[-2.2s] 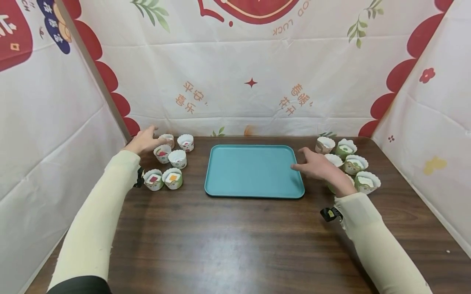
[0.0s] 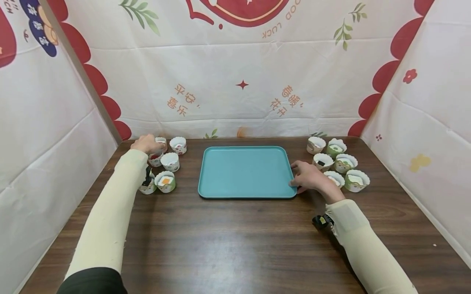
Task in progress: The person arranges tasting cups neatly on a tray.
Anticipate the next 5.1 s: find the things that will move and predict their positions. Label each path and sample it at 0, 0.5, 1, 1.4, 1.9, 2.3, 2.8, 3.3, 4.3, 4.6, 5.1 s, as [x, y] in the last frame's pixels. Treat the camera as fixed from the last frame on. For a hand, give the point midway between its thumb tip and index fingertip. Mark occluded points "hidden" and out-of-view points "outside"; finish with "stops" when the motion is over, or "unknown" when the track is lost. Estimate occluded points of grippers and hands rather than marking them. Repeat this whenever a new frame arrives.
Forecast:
tan patterned paper cup with red piece: [160, 145] [159, 145] [158, 143] [160, 144] [163, 144] [158, 138] [165, 124] [186, 125] [212, 147] stops
left hand: [167, 146] [167, 145] [165, 144] [168, 140] [170, 145] [165, 139] [171, 121] [194, 122] [219, 144] [220, 147] [220, 148]

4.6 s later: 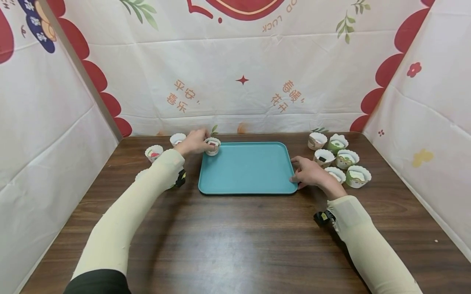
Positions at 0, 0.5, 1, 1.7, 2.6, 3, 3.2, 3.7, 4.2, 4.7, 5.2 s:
left hand: [220, 144] [220, 145] [220, 144] [221, 143] [218, 134] [203, 121] [192, 125] [187, 136] stops

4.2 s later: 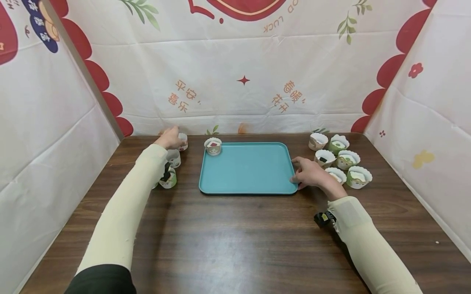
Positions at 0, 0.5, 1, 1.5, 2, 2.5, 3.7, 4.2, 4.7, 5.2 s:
white printed paper cup with red piece: [181, 141] [181, 142] [181, 142] [180, 134] [182, 126] [189, 124] [214, 124] [221, 127] [227, 132] [231, 140]
left hand: [190, 134] [190, 139] [188, 137] [189, 130] [191, 122] [199, 121] [225, 120] [232, 123] [236, 129] [241, 137]

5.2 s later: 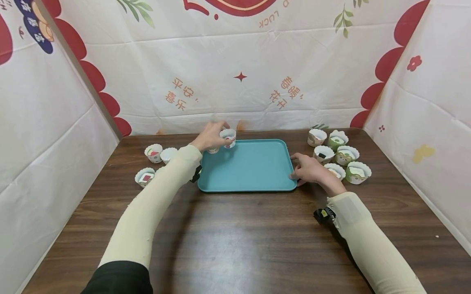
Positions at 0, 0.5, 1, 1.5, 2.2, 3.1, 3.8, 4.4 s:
left hand: [238, 135] [240, 139] [240, 140] [239, 134] [230, 122] [175, 126] [157, 144] [159, 148]

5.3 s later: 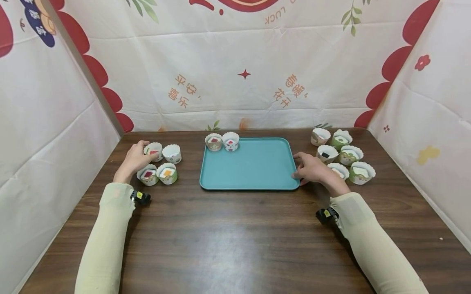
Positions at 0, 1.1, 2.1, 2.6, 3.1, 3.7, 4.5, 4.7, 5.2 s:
white scalloped paper cup with pink-red piece: [153, 151] [148, 147] [148, 141] [155, 137] [163, 136] [171, 137] [192, 135] [199, 136] [213, 134]
left hand: [161, 148] [155, 143] [155, 137] [163, 132] [171, 132] [179, 134] [200, 131] [208, 131] [222, 130]

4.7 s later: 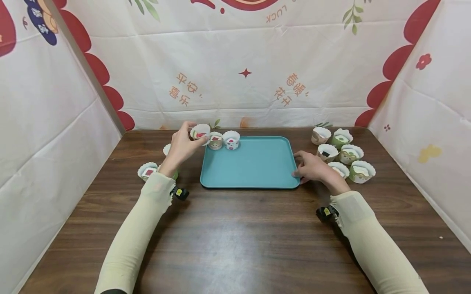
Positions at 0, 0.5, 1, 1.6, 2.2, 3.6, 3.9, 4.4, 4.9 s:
white scalloped paper cup with pink-red piece: [200, 135] [214, 132] [226, 130] [241, 127] [248, 129] [250, 139] stops
left hand: [209, 130] [223, 129] [235, 126] [251, 123] [257, 125] [259, 136] [258, 136] [258, 134] [258, 129]

